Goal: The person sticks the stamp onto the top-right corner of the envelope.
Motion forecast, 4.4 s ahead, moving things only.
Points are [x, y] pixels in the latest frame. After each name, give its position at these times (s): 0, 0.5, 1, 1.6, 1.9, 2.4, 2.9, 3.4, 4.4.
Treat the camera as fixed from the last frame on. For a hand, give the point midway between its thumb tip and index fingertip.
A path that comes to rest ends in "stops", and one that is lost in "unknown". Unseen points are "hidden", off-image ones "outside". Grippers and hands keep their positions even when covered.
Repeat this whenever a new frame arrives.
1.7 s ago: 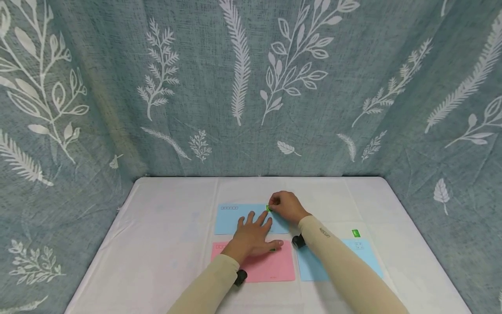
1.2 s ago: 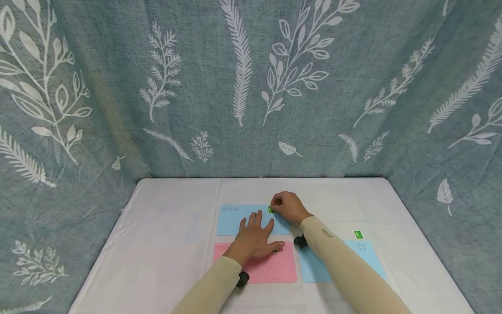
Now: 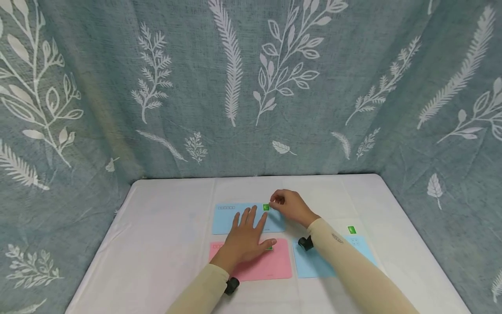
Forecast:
left hand: [261, 223] [263, 231] [290, 254] [316, 273] [327, 279] unknown
right hand: [260, 202] [273, 207] [296, 210] [324, 210] [337, 213] [341, 222] stops

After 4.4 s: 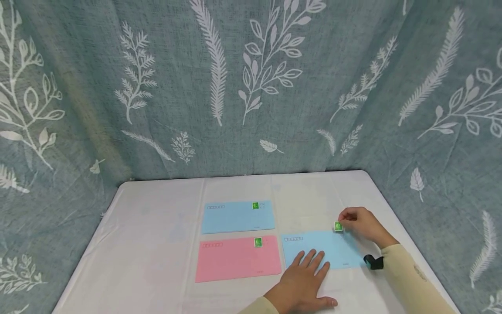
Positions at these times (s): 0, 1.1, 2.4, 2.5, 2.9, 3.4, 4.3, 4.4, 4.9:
green postage stamp: [338, 227] [337, 236] stops
left hand: [322, 276] [326, 270] [333, 262] [333, 262] unknown
right hand: [326, 220] [324, 228] [324, 229] stops

